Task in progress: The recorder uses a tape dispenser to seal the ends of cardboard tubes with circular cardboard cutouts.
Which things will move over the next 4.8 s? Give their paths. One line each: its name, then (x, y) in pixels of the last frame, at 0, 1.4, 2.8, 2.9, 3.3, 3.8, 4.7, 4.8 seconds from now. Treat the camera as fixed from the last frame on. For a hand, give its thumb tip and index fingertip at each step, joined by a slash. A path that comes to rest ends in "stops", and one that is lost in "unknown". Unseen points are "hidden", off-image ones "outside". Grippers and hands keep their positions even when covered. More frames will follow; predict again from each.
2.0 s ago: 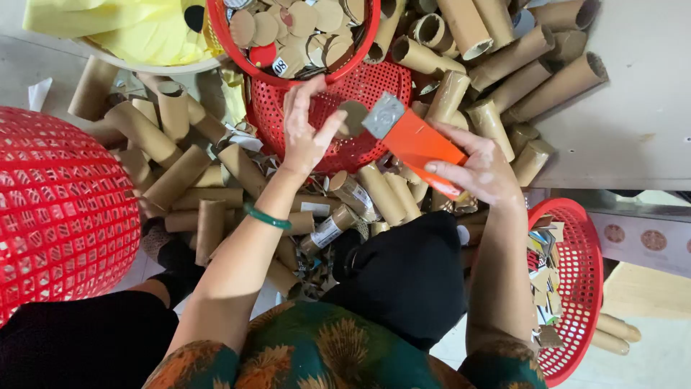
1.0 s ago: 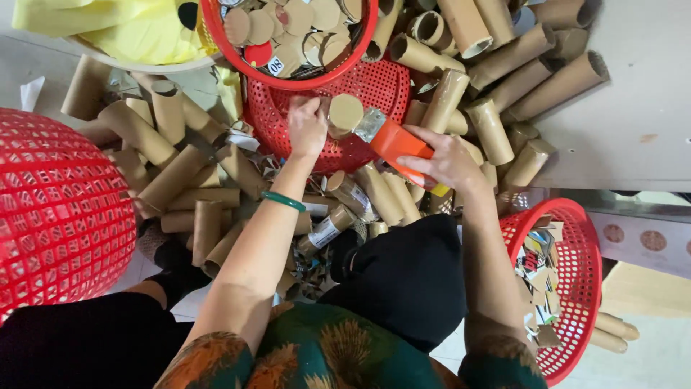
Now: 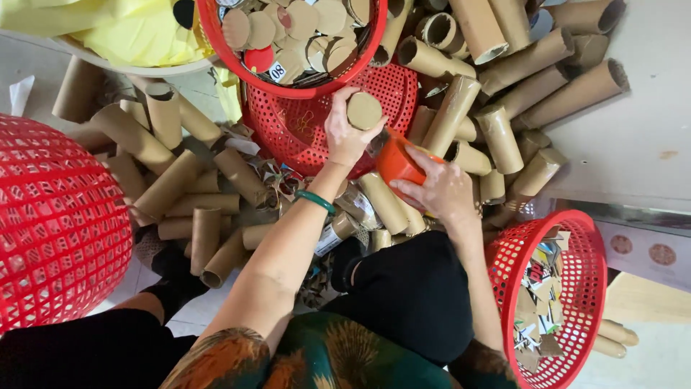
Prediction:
orange tape dispenser: (399, 160) (380, 174) (400, 178) (398, 177) (396, 173) (405, 170) (405, 176) (405, 176)
brown cardboard tube: (257, 236) (228, 251) (338, 119) stops
tan cardboard disc: hidden hidden hidden hidden hidden (306, 58) (346, 110) (345, 109)
left hand: (384, 117)/(355, 89) (302, 218)/(300, 191) (341, 137)/(320, 90) (320, 134)/(314, 94) (337, 64)/(321, 54) (307, 45)/(302, 45) (330, 107)/(329, 99) (331, 108)/(329, 98)
right hand: (392, 187)/(407, 150) (382, 191)/(392, 160) (402, 198)/(416, 165) (402, 197)/(415, 164) (400, 196)/(414, 163) (407, 192)/(420, 158) stops

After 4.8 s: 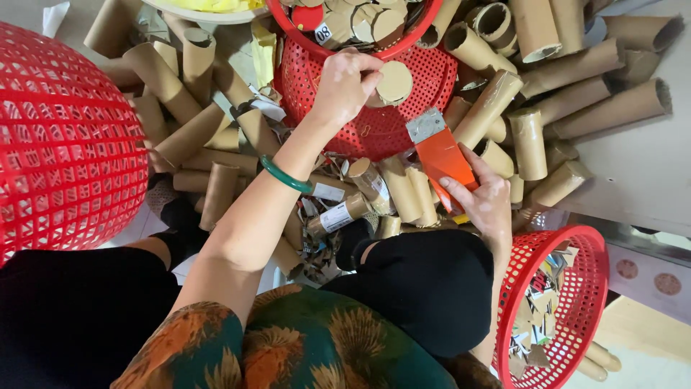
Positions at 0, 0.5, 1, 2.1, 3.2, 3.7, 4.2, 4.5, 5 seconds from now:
orange tape dispenser: (443, 158) (444, 155) (444, 156) (458, 138) (454, 145) (459, 150) (513, 144) (453, 131) (443, 143)
brown cardboard tube: (384, 90) (384, 90) (384, 90) (384, 90) (395, 89) (396, 94) (396, 94) (396, 94) (401, 110)
tan cardboard disc: (393, 80) (392, 81) (391, 81) (391, 86) (401, 82) (407, 88) (407, 88) (407, 88) (411, 106)
left hand: (379, 75)/(379, 65) (377, 76)/(379, 63) (384, 77)/(384, 56) (363, 66)/(360, 68) (388, 105)/(405, 53) (384, 88)/(387, 72) (349, 32)/(352, 40) (364, 81)/(368, 78) (424, 112)/(407, 82)
right hand: (443, 179)/(462, 145) (443, 177)/(465, 141) (450, 186)/(464, 148) (457, 158)/(471, 124) (449, 169)/(467, 132) (471, 184)/(477, 134) (528, 175)/(525, 124) (455, 146)/(466, 109) (445, 160)/(454, 127)

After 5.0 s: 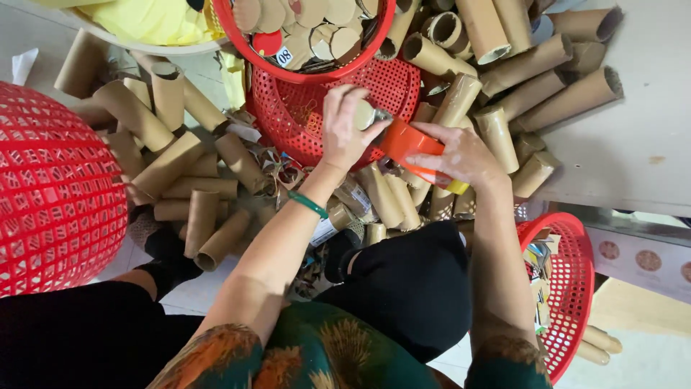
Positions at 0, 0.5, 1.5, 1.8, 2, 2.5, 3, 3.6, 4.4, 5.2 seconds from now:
orange tape dispenser: (408, 144) (411, 130) (387, 168) (379, 169) (380, 170) (395, 171) (401, 175) (403, 172) (406, 169) (397, 167)
brown cardboard tube: (361, 117) (359, 95) outside outside outside outside hidden hidden hidden hidden
brown cardboard tube: (166, 166) (166, 166) (166, 166) (192, 164) (202, 161) (331, 110) (345, 104) stops
tan cardboard disc: (362, 113) (360, 90) hidden hidden hidden hidden hidden hidden hidden hidden
red and white cardboard disc: (267, 43) (267, 43) (267, 43) (267, 43) (267, 43) (267, 43) (267, 43) (299, 65) (341, 93) (346, 95)
left hand: (384, 116)/(362, 89) (386, 98)/(356, 65) (208, 134)/(184, 119) (183, 176)/(170, 163) (200, 176)/(188, 166) (337, 128)/(323, 96) (314, 122)/(313, 108) (259, 35)/(261, 36) (325, 87)/(325, 82) (347, 95)/(344, 99)
right hand: (410, 160)/(417, 127) (386, 162)/(401, 116) (389, 183)/(400, 148) (383, 185)/(389, 151) (386, 187)/(392, 156) (401, 188)/(410, 156) (404, 192)/(416, 160) (406, 192)/(417, 159) (409, 191)/(423, 156) (407, 196)/(412, 152)

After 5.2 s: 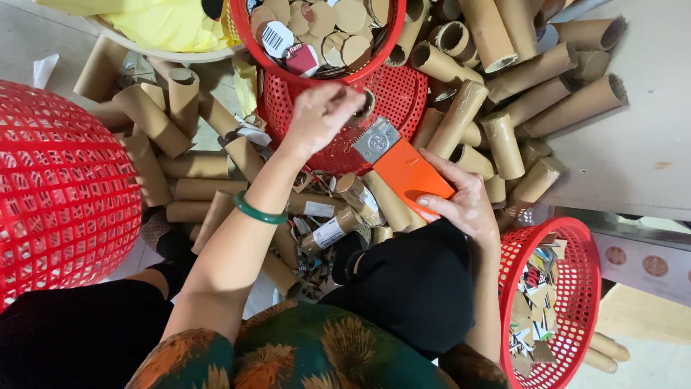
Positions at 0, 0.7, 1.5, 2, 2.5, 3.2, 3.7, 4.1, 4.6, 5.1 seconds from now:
orange tape dispenser: (408, 171) (415, 176) (416, 173) (415, 173) (415, 173) (416, 171) (416, 169) (414, 167) (397, 172) (416, 138)
brown cardboard tube: (361, 106) (358, 108) (355, 109) (352, 109) (351, 104) (346, 107) stops
left hand: (360, 100)/(357, 104) (361, 125)/(349, 83) (356, 107)/(343, 79) (349, 103)/(346, 82) (360, 122)/(349, 100) (351, 119)/(345, 89) (350, 116)/(339, 75) (354, 108)/(342, 87) (343, 130)/(352, 124) (316, 97)/(316, 100)
right hand: (418, 199)/(423, 156) (424, 202)/(433, 165) (423, 200)/(435, 162) (423, 199)/(433, 161) (423, 198)/(433, 160) (423, 196)/(435, 158) (423, 195)/(435, 157) (426, 196)/(433, 158) (415, 196)/(412, 153) (419, 158)/(425, 121)

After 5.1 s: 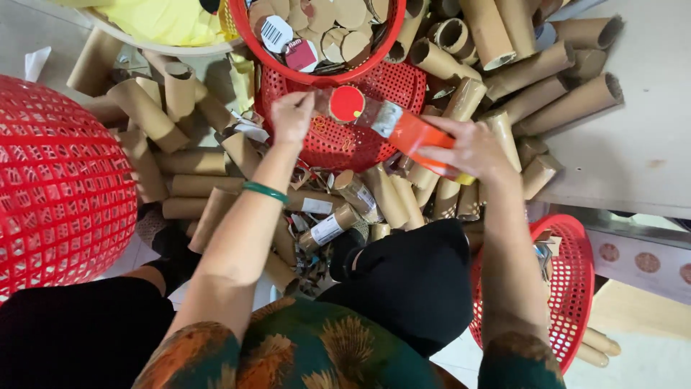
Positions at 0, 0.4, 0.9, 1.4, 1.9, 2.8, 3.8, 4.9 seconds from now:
orange tape dispenser: (418, 137) (399, 131) (425, 130) (455, 140) (455, 142) (431, 133) (427, 100) (427, 100)
brown cardboard tube: (343, 107) (343, 107) (361, 108) (366, 104) (366, 104) (362, 113) (356, 119) hidden
red and white cardboard disc: (347, 104) (347, 104) (364, 100) (371, 93) (371, 93) (364, 108) hidden hidden
left hand: (317, 96)/(317, 100) (333, 105)/(323, 87) (372, 115)/(358, 73) (355, 108)/(347, 66) (347, 79)/(350, 77) (381, 107)/(365, 84) (347, 82)/(341, 68) (368, 100)/(367, 105)
right hand: (420, 158)/(427, 120) (404, 151)/(413, 121) (405, 162)/(419, 123) (449, 164)/(453, 128) (462, 170)/(451, 125) (414, 155)/(418, 119) (350, 168)/(370, 108) (384, 120)/(384, 105)

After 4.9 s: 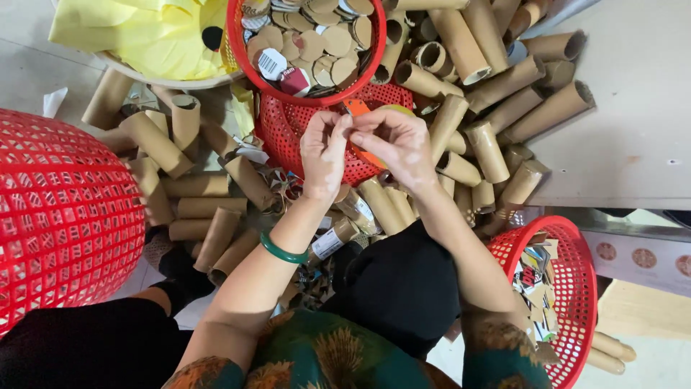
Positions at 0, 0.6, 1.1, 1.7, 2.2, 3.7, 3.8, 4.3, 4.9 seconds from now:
orange tape dispenser: (367, 121) (367, 121) (367, 121) (367, 121) (367, 121) (367, 121) (367, 121) (339, 114) (370, 145)
brown cardboard tube: (250, 182) (250, 182) (250, 182) (250, 182) (250, 182) (252, 180) (251, 182) (257, 123) (318, 130)
left hand: (344, 120)/(343, 125) (348, 119)/(340, 121) (341, 120)/(341, 121) (342, 127)/(342, 102) (341, 130)/(334, 102) (257, 175)/(227, 164) (258, 179)/(232, 169) (275, 132)/(250, 101) (331, 150)/(312, 104)
right hand: (358, 139)/(357, 124) (369, 130)/(369, 130) (363, 126)/(363, 121) (351, 138)/(354, 138) (352, 137)/(347, 133) (352, 143)/(363, 144) (349, 141)/(356, 134) (355, 165)/(382, 117) (400, 174)/(408, 148)

